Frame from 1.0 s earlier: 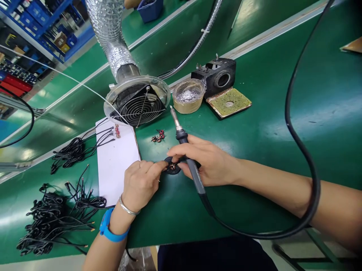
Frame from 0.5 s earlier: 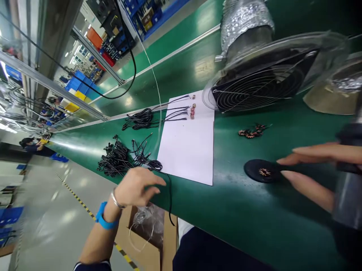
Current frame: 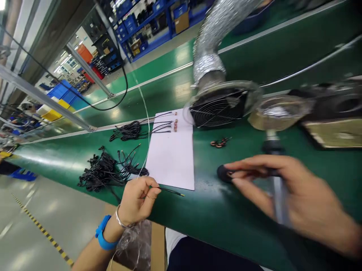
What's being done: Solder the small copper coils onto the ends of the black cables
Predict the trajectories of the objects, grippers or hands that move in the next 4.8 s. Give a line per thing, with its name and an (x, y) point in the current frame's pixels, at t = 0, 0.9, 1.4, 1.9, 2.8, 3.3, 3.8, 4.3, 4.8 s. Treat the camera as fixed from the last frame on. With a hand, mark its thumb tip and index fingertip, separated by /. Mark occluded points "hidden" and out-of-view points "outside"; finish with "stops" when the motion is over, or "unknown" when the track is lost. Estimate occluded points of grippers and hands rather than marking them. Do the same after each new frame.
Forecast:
soldering iron: (278, 184) (268, 169) (270, 168) (261, 168) (265, 174) (282, 175) (263, 181) (262, 175) (258, 177)
bundled black cable: (139, 172) (152, 170) (159, 169) (159, 169) (163, 168) (158, 167) stops
thin silver solder wire: (146, 109) (168, 77) (163, 88) (166, 84) (165, 93) (169, 90) (162, 88) (159, 94) (158, 100)
left hand: (159, 189)/(158, 191) (209, 164)/(214, 167) (222, 168)/(218, 180) (219, 172)/(218, 180) (221, 166)/(220, 180) (227, 165)/(221, 175) (223, 180)/(223, 186) (224, 174)/(221, 179) (230, 172)/(220, 178)
right hand: (233, 188)/(235, 168) (233, 168)/(237, 159) (233, 168)/(240, 153) (231, 172)/(233, 157) (230, 166)/(244, 163) (240, 171)/(247, 162) (229, 178)/(229, 170) (235, 172)/(234, 164) (238, 172)/(230, 165)

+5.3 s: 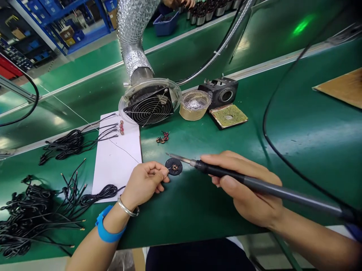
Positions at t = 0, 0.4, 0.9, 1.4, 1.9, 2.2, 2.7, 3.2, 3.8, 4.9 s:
soldering iron: (249, 181) (246, 172) (245, 173) (251, 180) (255, 181) (207, 179) (189, 179) (187, 182) (255, 190) (259, 197)
bundled black cable: (100, 195) (104, 194) (106, 192) (105, 191) (106, 191) (105, 192) (105, 191) (109, 191) (111, 194) (114, 194)
thin silver solder wire: (90, 125) (96, 129) (99, 128) (99, 128) (100, 129) (98, 127) (98, 127) (96, 131) (96, 132) (100, 136)
left hand: (170, 170)/(168, 175) (171, 170)/(170, 175) (171, 169)/(169, 176) (171, 169)/(169, 175) (171, 169)/(169, 176) (173, 171)/(170, 177) (170, 171)/(170, 180) (174, 169)/(172, 183) (173, 169)/(169, 178) (173, 170)/(170, 179)
right hand: (219, 175)/(205, 159) (215, 167)/(206, 165) (211, 169)/(203, 167) (215, 174)/(206, 171) (220, 173)/(210, 168) (188, 170)/(179, 168) (175, 175)/(169, 171) (179, 174)/(165, 169) (214, 173)/(203, 157) (227, 189)/(214, 180)

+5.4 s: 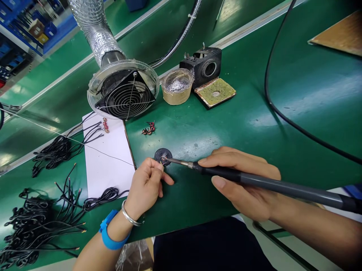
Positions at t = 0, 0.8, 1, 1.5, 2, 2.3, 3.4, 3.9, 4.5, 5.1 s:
soldering iron: (249, 179) (246, 178) (245, 178) (245, 178) (247, 172) (210, 162) (183, 163) (181, 164) (181, 165) (182, 161)
thin silver solder wire: (76, 141) (76, 141) (76, 141) (76, 141) (75, 140) (75, 138) (79, 129) (79, 133) (74, 126) (71, 127)
right hand: (216, 175)/(200, 166) (211, 174)/(196, 167) (212, 175)/(197, 168) (212, 174)/(197, 168) (210, 166)/(198, 156) (183, 154)/(173, 150) (173, 162)/(160, 160) (169, 162)/(158, 162) (170, 163)/(158, 163) (168, 165)/(159, 157)

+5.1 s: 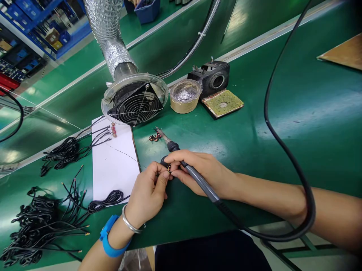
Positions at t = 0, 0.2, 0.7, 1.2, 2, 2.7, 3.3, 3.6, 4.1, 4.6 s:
soldering iron: (190, 169) (191, 169) (205, 169) (256, 169) (259, 171) (256, 117) (207, 159) (248, 169) (187, 164) (197, 158)
bundled black cable: (107, 200) (107, 200) (110, 202) (114, 200) (116, 199) (113, 202) (113, 201) (113, 200) (111, 200) (105, 202)
small copper coil: (169, 166) (170, 166) (171, 164) (171, 164) (171, 164) (171, 164) (171, 164) (171, 164) (170, 164) (180, 169)
thin silver solder wire: (85, 131) (85, 130) (83, 138) (88, 139) (93, 140) (83, 135) (85, 133) (88, 131) (86, 136) (81, 122)
left hand: (168, 171)/(167, 178) (169, 171)/(168, 178) (170, 165)/(167, 171) (170, 163)/(171, 173) (171, 163)/(172, 172) (171, 163)/(171, 172) (166, 165)/(164, 172) (168, 166)/(166, 173) (167, 171)/(165, 176) (166, 177)/(166, 178)
right hand: (175, 172)/(167, 164) (176, 172)/(166, 165) (188, 166)/(173, 164) (219, 166)/(208, 160) (221, 169)/(210, 164) (225, 112)/(222, 97) (188, 154)/(178, 150) (209, 162)/(194, 152) (179, 166)/(172, 161) (184, 171)/(180, 154)

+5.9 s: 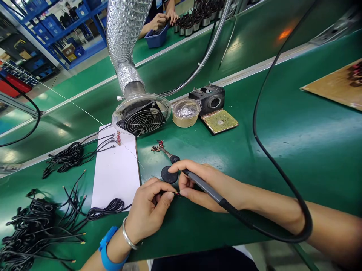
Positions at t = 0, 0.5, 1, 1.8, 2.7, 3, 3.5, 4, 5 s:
bundled black cable: (107, 209) (108, 208) (108, 207) (108, 207) (107, 208) (107, 208) (107, 209) (106, 209) (100, 213)

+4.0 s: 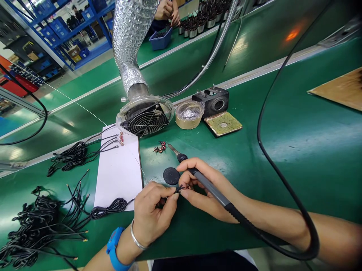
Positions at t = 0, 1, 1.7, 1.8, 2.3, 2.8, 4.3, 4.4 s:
soldering iron: (204, 179) (204, 179) (208, 187) (210, 187) (209, 183) (127, 174) (183, 156) (177, 151)
bundled black cable: (110, 208) (104, 211) (102, 213) (100, 214) (103, 229) (10, 193) (49, 165) (49, 165)
small copper coil: (186, 187) (187, 192) (194, 192) (194, 192) hidden hidden hidden hidden
thin silver solder wire: (99, 119) (94, 117) (94, 116) (91, 115) (81, 134) hidden (69, 120) (71, 118)
left hand: (174, 195)/(175, 193) (173, 199)/(176, 195) (175, 199)/(179, 196) (176, 199)/(180, 195) (118, 222)/(116, 213) (30, 186)/(29, 177) (150, 216)/(162, 224) (169, 205)/(180, 214)
right hand: (183, 191)/(179, 172) (187, 197)/(176, 174) (189, 194)/(183, 185) (190, 194)/(185, 188) (191, 193)/(189, 186) (120, 169)/(115, 174) (175, 153)/(173, 150) (170, 151)/(169, 145)

